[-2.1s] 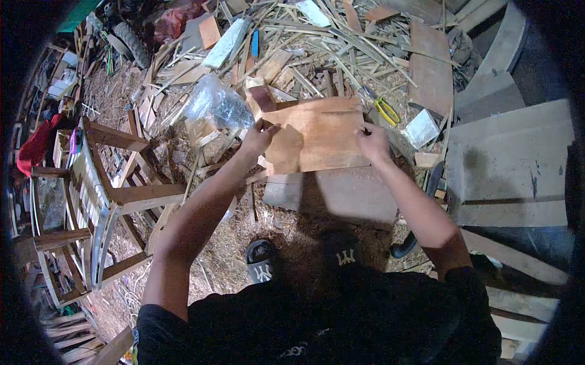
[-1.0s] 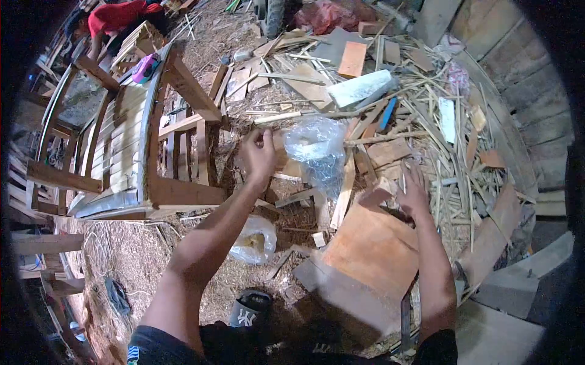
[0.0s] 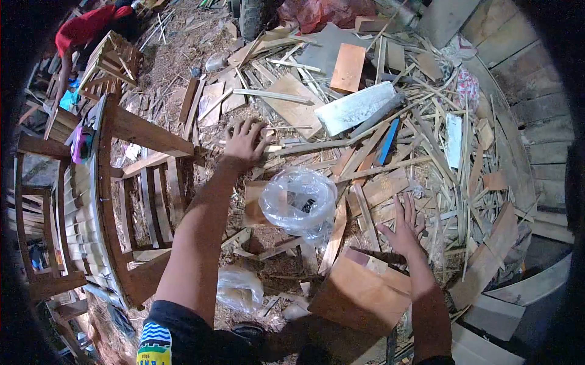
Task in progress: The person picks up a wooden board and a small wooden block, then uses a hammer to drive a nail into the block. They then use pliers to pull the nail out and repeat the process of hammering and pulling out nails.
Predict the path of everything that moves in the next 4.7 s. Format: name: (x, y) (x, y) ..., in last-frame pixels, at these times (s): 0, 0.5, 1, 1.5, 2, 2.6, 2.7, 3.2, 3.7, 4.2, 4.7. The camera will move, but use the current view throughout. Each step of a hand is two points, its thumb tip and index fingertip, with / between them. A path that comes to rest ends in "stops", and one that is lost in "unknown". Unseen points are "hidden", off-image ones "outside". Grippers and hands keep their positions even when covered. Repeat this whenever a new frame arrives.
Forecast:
left hand: (270, 138)/(262, 121) (265, 134)/(261, 119) (266, 133)/(262, 118) (266, 133)/(262, 118) (267, 135)/(261, 120) (266, 135)/(262, 119) (265, 135)/(261, 119) (246, 102)/(244, 95) (243, 60)/(228, 56) (242, 58)/(235, 59) (238, 68)/(235, 58)
right hand: (378, 225)/(398, 194) (379, 224)/(398, 193) (362, 162)/(368, 134) (351, 152)/(349, 126) stops

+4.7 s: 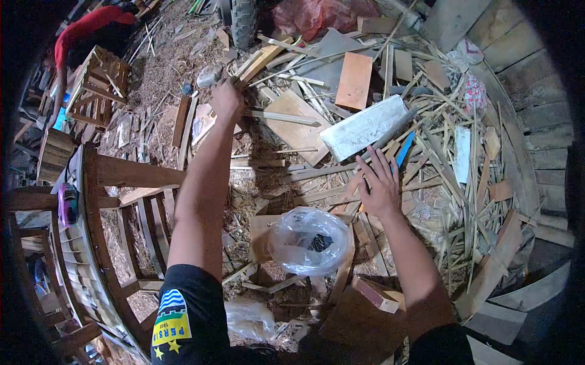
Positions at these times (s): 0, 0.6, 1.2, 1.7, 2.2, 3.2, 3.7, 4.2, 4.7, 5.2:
narrow wooden plank with attached strip: (261, 59) (249, 82) (341, 178) (428, 342) (416, 363) (391, 364) (385, 357) outside stops
left hand: (232, 84)/(228, 73) (239, 106)/(227, 103) (278, 217)/(265, 196) (369, 361)/(374, 350) outside/(352, 352) (347, 364)/(329, 347) (347, 348)/(333, 328) (341, 358)/(339, 327) (338, 356)/(341, 340) (340, 356)/(321, 329)
right hand: (365, 178)/(361, 154) (364, 180)/(359, 156) (436, 259)/(436, 239) (480, 327)/(470, 303) (479, 342)/(468, 340) (449, 339)/(444, 326) (438, 335)/(435, 324) (429, 350)/(431, 331) (424, 346)/(427, 330) (428, 341)/(433, 324)

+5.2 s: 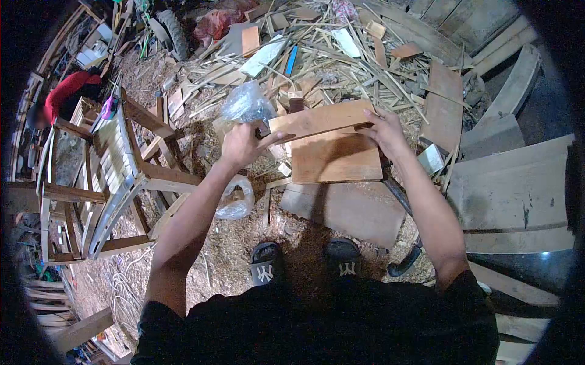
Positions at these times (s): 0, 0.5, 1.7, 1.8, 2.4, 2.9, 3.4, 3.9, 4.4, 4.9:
narrow wooden plank with attached strip: (321, 120) (340, 121) (332, 156) stops
left hand: (282, 135)/(261, 128) (295, 115)/(280, 122) (289, 151)/(279, 161) (280, 150)/(273, 158) (279, 154)/(274, 153) (250, 120)/(248, 119) (128, 59)/(133, 43) unknown
right hand: (364, 110)/(361, 104) (344, 131)/(341, 102) (338, 169)/(329, 138) (341, 170)/(332, 139) (343, 156)/(342, 135) (349, 107)/(359, 83) outside unknown

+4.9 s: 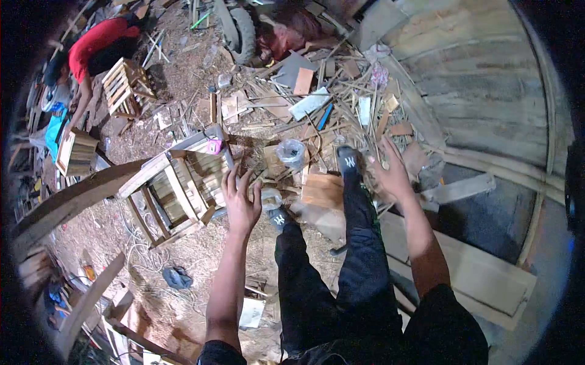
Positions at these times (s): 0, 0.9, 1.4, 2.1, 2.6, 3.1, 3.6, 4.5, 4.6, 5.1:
thick grey-brown wooden block: hidden hidden hidden hidden hidden (339, 49) (343, 54) (279, 105) (274, 118) (280, 157)
left hand: (257, 182)/(251, 168) (301, 86)/(295, 74) (304, 57)/(297, 46) (303, 90)/(296, 82) (308, 90)/(303, 83) (331, 57)/(323, 59) (332, 58)/(329, 57) (261, 124)/(254, 119) (255, 137)/(248, 130) (254, 166)/(249, 162)
right hand: (372, 156)/(384, 134) (374, 69)/(377, 58) (351, 51)/(352, 41) (316, 45)/(311, 34) (323, 51)/(319, 44) (348, 44)/(347, 42) (359, 43)/(352, 43) (290, 85)/(284, 81) (286, 97)/(280, 91) (300, 142)/(301, 132)

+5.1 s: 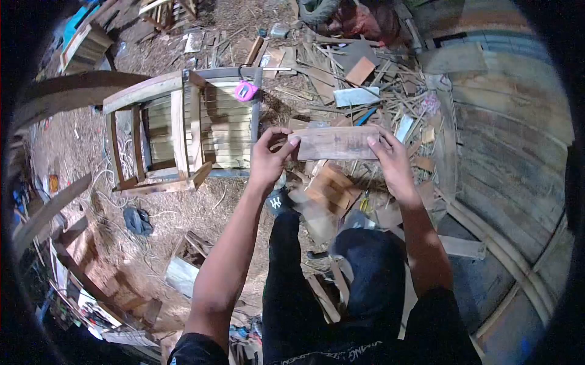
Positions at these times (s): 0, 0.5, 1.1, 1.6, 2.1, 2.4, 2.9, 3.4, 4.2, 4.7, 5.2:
wide wooden board with attached leg: (336, 185) (336, 185) (336, 185) (336, 185) (336, 185) (336, 185) (331, 185) (361, 171) (345, 170) stops
thick grey-brown wooden block: (335, 143) (353, 202) (346, 188) (343, 176) (340, 174) (342, 170) (344, 178) (350, 200) (330, 210) stops
left hand: (298, 138)/(290, 129) (330, 206)/(334, 190) (331, 190)/(332, 170) (334, 181)/(342, 161) (330, 179)/(340, 163) (330, 178)/(339, 162) (330, 180)/(341, 169) (343, 189)/(358, 188) (325, 189)/(337, 193) (327, 191)/(333, 173) (327, 197)/(335, 178)
right hand: (370, 138)/(371, 126) (362, 213)/(371, 195) (344, 194)/(352, 187) (341, 181)/(350, 175) (337, 181)/(346, 175) (338, 176)/(347, 171) (340, 185)/(346, 179) (355, 206)/(356, 192) (342, 211)/(337, 202) (345, 208)/(340, 201) (350, 207)/(342, 201)

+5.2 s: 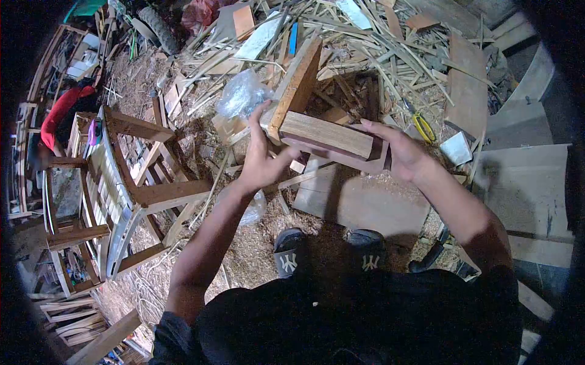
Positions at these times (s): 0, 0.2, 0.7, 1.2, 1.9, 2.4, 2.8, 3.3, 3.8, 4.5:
wide wooden board with attached leg: (298, 89) (296, 88) (294, 87) (294, 88) (291, 87) (277, 106) (310, 136) (313, 138) (326, 154) (304, 122)
thick grey-brown wooden block: (343, 158) (343, 156) (341, 156) (342, 156) (338, 153) (350, 120) (335, 114) (348, 122) (375, 102) (390, 119)
left hand: (300, 144)/(269, 101) (293, 127)/(267, 96) (289, 126)/(267, 101) (290, 125)/(268, 101) (277, 115)/(264, 98) (201, 105)/(227, 91) (244, 102)/(276, 99) (247, 102)/(275, 99) (253, 107)/(280, 108) (231, 104)/(257, 101)
right hand: (364, 119)/(348, 131) (364, 124)/(347, 128) (362, 124)/(347, 130) (360, 126)/(348, 128) (361, 119)/(347, 128) (373, 121)/(365, 116) (358, 128)/(353, 113) (370, 131)/(367, 114) (413, 84)/(402, 85) (426, 97)/(413, 100)

